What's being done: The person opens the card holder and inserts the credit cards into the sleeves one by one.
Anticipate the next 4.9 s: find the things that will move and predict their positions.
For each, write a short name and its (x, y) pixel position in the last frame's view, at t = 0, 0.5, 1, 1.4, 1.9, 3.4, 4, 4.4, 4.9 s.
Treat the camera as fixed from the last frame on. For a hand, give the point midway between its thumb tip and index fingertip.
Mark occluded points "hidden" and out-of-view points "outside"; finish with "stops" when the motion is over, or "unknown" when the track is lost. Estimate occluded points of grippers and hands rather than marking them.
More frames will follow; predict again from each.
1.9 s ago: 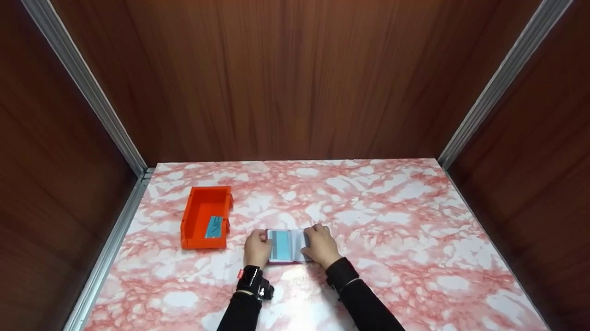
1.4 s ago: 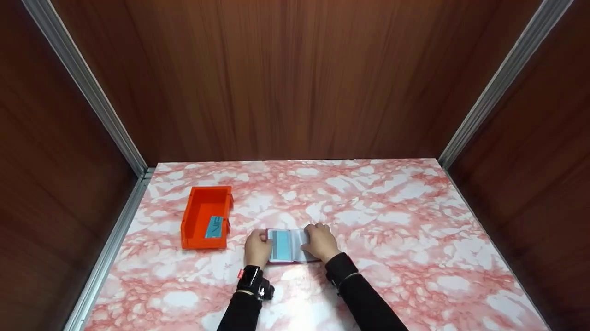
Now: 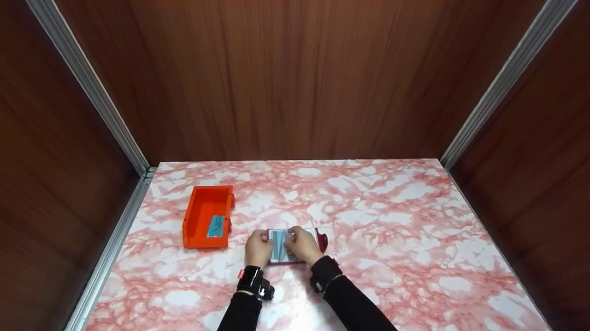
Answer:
left hand: (274, 234) (272, 233) (269, 227) (275, 237) (275, 239) (274, 239) (274, 234) (261, 214) (227, 204)
right hand: (292, 235) (285, 233) (285, 236) (285, 236) (287, 238) (311, 237) stops

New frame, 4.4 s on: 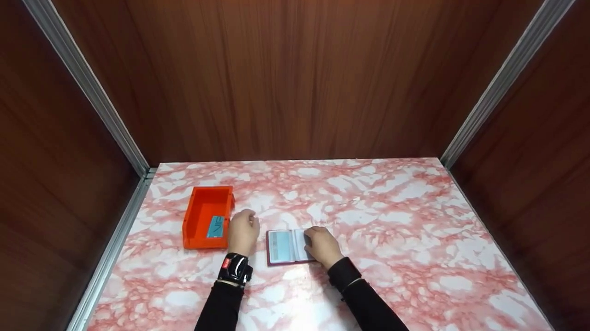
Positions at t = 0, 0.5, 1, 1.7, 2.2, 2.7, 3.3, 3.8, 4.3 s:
left hand: (260, 214) (226, 204) (213, 211) (221, 220) (223, 221) (224, 221) (218, 219) (222, 219) (216, 218)

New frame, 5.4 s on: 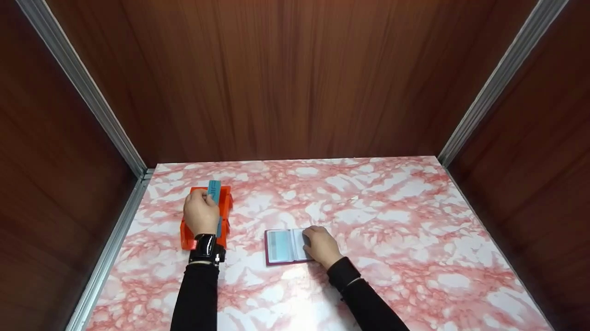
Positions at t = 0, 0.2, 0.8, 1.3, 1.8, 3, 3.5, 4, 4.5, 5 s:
teal VIP credit card: (214, 192) (221, 191) (246, 202) (268, 214) (282, 222) (293, 228) (298, 232) (299, 239) (297, 242) (296, 242)
left hand: (214, 193) (220, 191) (245, 198) (267, 209) (281, 217) (287, 222) (275, 226) (272, 236) stops
right hand: (309, 237) (309, 237) (307, 234) (305, 220) (304, 215) (305, 218) (309, 223) (310, 229) (309, 232) (306, 233)

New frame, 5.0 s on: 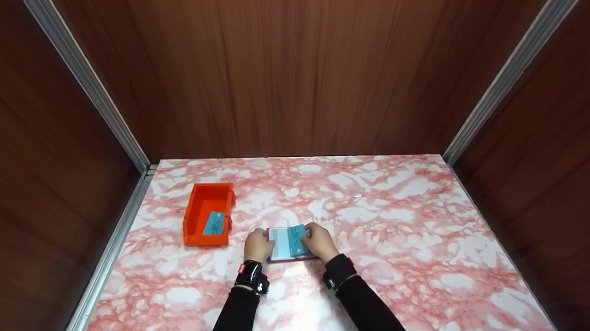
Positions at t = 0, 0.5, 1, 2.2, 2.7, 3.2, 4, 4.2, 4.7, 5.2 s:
teal VIP credit card: (298, 240) (298, 240) (297, 241) (296, 242) (291, 242) (285, 242) (281, 244) stops
right hand: (308, 231) (310, 231) (308, 232) (309, 236) (303, 235) (298, 235) (296, 236) (297, 233) (303, 229) (310, 229)

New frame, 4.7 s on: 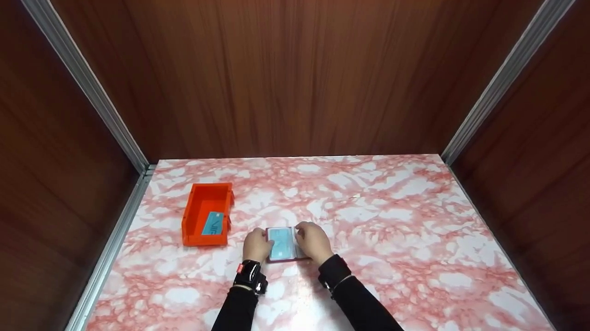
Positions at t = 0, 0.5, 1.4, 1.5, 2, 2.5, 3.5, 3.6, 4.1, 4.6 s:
right hand: (302, 229) (309, 228) (310, 232) (310, 232) (309, 233) (304, 237) (293, 239) stops

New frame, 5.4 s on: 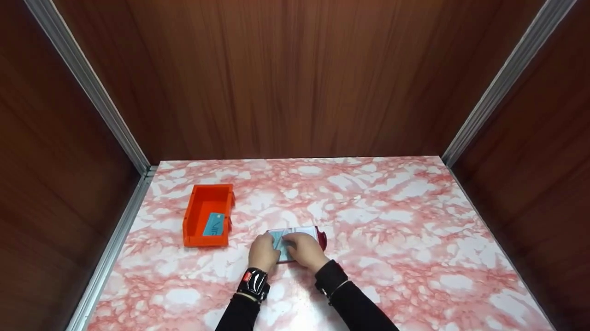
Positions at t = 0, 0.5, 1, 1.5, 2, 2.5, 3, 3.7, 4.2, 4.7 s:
left hand: (281, 244) (282, 244) (280, 242) (280, 241) (280, 240) (280, 241) (280, 241) (266, 223) (246, 209) (228, 206)
right hand: (291, 239) (294, 230) (303, 229) (309, 232) (311, 236) stops

